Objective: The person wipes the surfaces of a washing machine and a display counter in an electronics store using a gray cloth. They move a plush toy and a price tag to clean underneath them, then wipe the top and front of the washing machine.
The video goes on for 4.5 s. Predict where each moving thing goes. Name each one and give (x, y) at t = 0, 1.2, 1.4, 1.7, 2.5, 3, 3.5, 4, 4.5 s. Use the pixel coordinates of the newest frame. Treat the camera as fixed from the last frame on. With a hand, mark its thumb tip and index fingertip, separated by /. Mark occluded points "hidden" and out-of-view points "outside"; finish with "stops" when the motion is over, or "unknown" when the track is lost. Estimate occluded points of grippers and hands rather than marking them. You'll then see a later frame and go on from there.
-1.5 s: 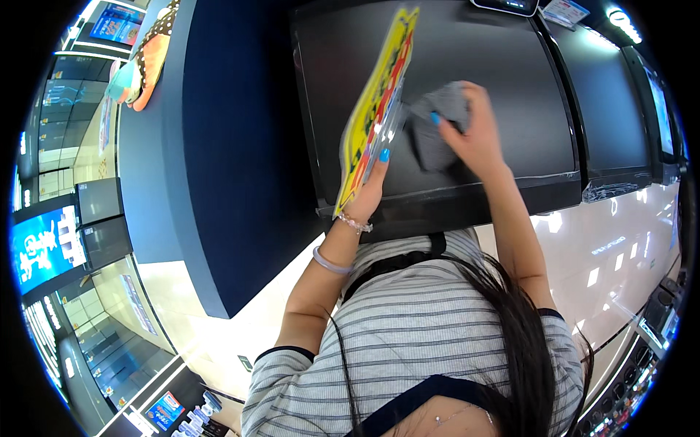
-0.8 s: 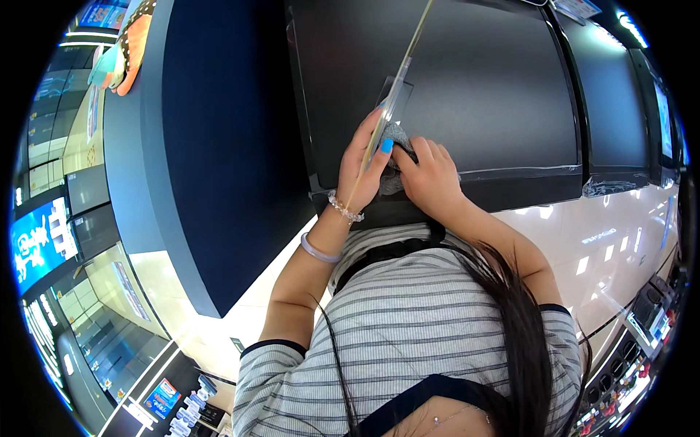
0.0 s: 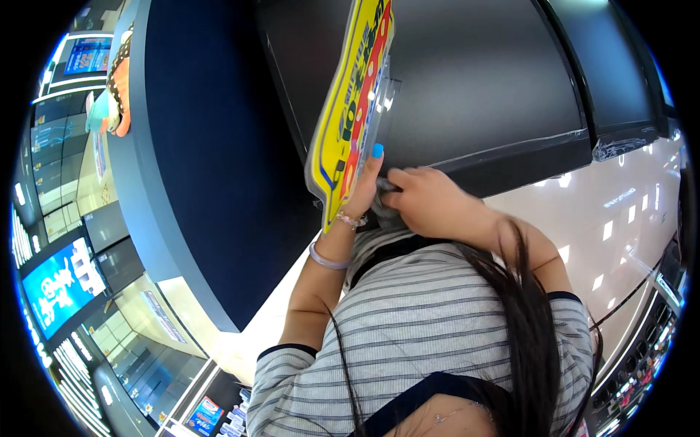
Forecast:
gray cleaning cloth: (385, 199) (401, 87) (370, 161) (388, 104) (373, 177) (388, 100) (378, 210) (380, 157) (382, 173)
yellow starburst price sign on acrylic stand: (355, 109) (290, 100) (275, 98) (289, 98) (286, 103) (286, 98) (304, 96) (297, 86) (290, 87)
left hand: (379, 148)/(369, 132) (345, 161)/(330, 124) (329, 174)/(345, 132) (334, 165)/(335, 123) (333, 165)/(349, 129) (335, 168)/(335, 121) (346, 189)/(363, 138) (345, 190)/(357, 124) (344, 184)/(342, 117)
right hand: (407, 206)/(395, 198) (403, 113)/(404, 77) (381, 196)/(371, 175) (399, 137)/(393, 108) (377, 201)/(366, 164) (388, 114)/(395, 78) (396, 215)/(373, 188) (395, 195)/(386, 168) (399, 187)/(383, 176)

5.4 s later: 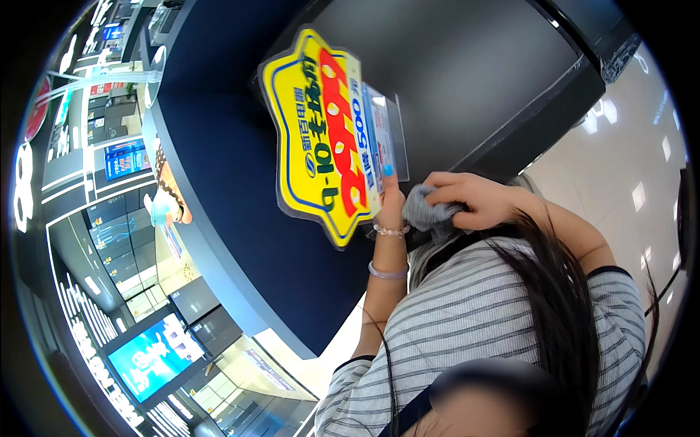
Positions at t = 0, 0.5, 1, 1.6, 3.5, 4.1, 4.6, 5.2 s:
gray cleaning cloth: (429, 213) (438, 161) (423, 173) (416, 160) (387, 185) (376, 154) (371, 155) (417, 217)
yellow starburst price sign on acrylic stand: (334, 137) (260, 180) (270, 202) (307, 238) (293, 244) (303, 253) (316, 262) (338, 231)
left hand: (381, 170)/(381, 160) (305, 225)/(308, 167) (293, 219)/(299, 154) (352, 204)/(372, 168) (352, 201)/(379, 164) (343, 201)/(370, 159) (316, 200)/(346, 156) (303, 188)/(331, 143)
right hand: (456, 219)/(428, 205) (436, 180)/(413, 123) (436, 209)/(420, 152) (434, 207)/(450, 196) (391, 258)/(380, 223) (382, 211)/(366, 186) (365, 174)/(352, 139) (420, 230)/(398, 207)

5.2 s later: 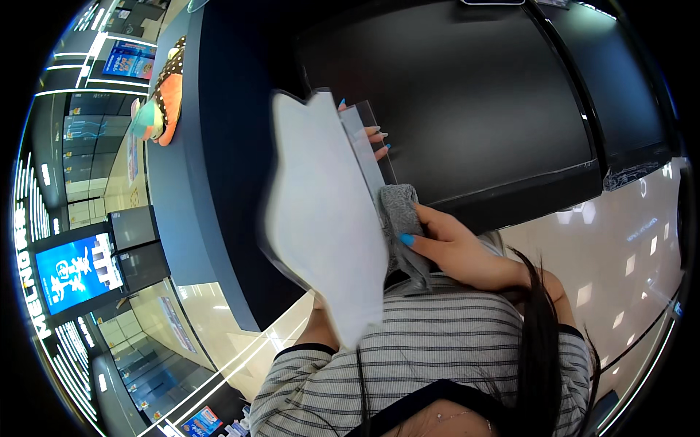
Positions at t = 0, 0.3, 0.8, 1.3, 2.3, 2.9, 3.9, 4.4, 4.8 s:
gray cleaning cloth: (404, 229) (456, 166) (472, 154) (472, 154) (472, 154) (472, 154) (472, 176) (455, 181) (440, 177)
yellow starburst price sign on acrylic stand: (328, 213) (291, 183) (343, 73) outside outside (291, 1) stops
left hand: (309, 158)/(352, 128) (304, 164)/(330, 123) (338, 88)/(353, 85) (335, 73)/(330, 65) (354, 74)/(351, 49) (329, 85)/(339, 72) (448, 181)/(434, 155) (375, 175)/(370, 154) outside
right hand: (406, 241)/(390, 213) (471, 173)/(467, 148) (399, 147)/(403, 104) (406, 18)/(396, 16) outside (445, 82)/(429, 59) (499, 162)/(501, 136) (536, 159)/(527, 133) (473, 186)/(465, 168)

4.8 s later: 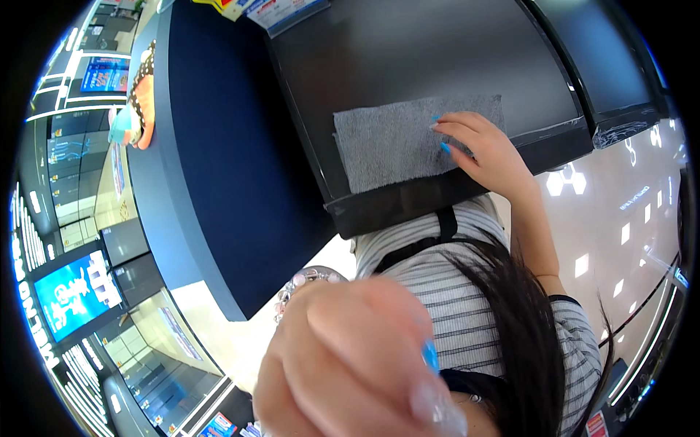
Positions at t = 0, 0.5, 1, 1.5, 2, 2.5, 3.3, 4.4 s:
gray cleaning cloth: (416, 140) (415, 142) (382, 139) (377, 135) (338, 59) (475, 36) (400, 170) (536, 145)
left hand: outside outside (467, 172)/(467, 117) (360, 150)/(343, 121) (324, 80)/(309, 60) (495, 56)/(487, 27) (392, 199)/(368, 171) (517, 169)/(516, 131)
right hand: (452, 149)/(442, 130) (481, 163)/(481, 157) (430, 146)/(420, 120) (378, 155)/(359, 123) (336, 73)/(317, 54) (506, 35)/(496, 13) (402, 171)/(385, 146) (535, 163)/(537, 131)

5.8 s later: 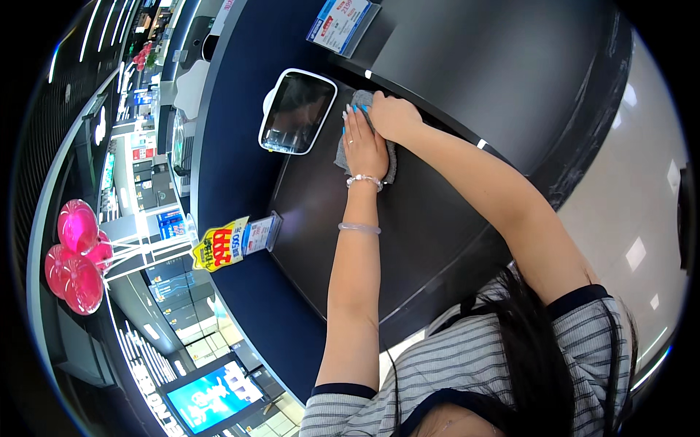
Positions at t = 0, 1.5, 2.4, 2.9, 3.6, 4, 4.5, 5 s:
gray cleaning cloth: (365, 140) (492, 222) (427, 291) (456, 277) (552, 179) (549, 178) (549, 161) (538, 153)
left hand: (380, 129)/(357, 108) (516, 244)/(501, 209) (426, 325)/(410, 312) (460, 299)/(445, 278) (570, 218)/(532, 193) (572, 218)/(532, 214) (536, 183)/(506, 181) (520, 166)/(497, 175)
right hand: (371, 110)/(382, 107) (522, 208)/(528, 179) (432, 329)/(417, 308) (493, 259)/(478, 244) (588, 164)/(570, 145) (570, 168)/(548, 141) (572, 182)/(547, 168) (555, 175)/(536, 151)

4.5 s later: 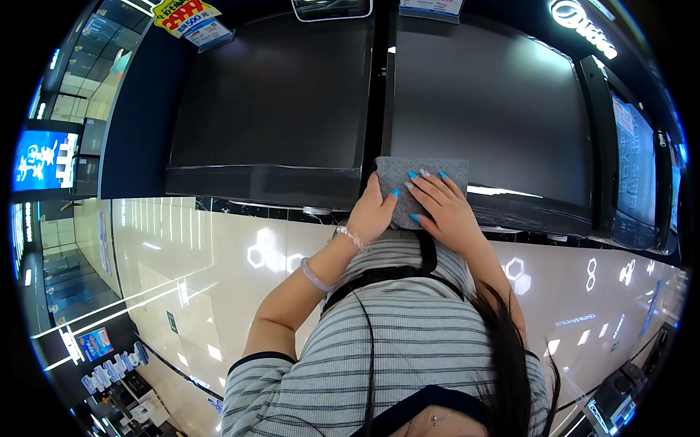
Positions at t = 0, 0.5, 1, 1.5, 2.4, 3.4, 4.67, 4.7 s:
gray cleaning cloth: (419, 191) (418, 181) (421, 109) (414, 50) (410, 79) (456, 166) (419, 57) (418, 51)
blue and white price tag in acrylic holder: (430, 9) (430, 9) (430, 9) (430, 9) (430, 9) (430, 9) outside outside
left hand: (396, 192)/(379, 172) (398, 174)/(379, 164) (404, 104)/(380, 107) (396, 39)/(377, 51) (390, 73)/(376, 79) (422, 157)/(431, 113) outside outside
right hand: (419, 217)/(413, 188) (413, 202)/(418, 172) (425, 128)/(422, 101) (410, 61)/(412, 41) (407, 95)/(407, 69) (459, 200)/(454, 167) (384, 89)/(392, 85) (385, 76)/(392, 74)

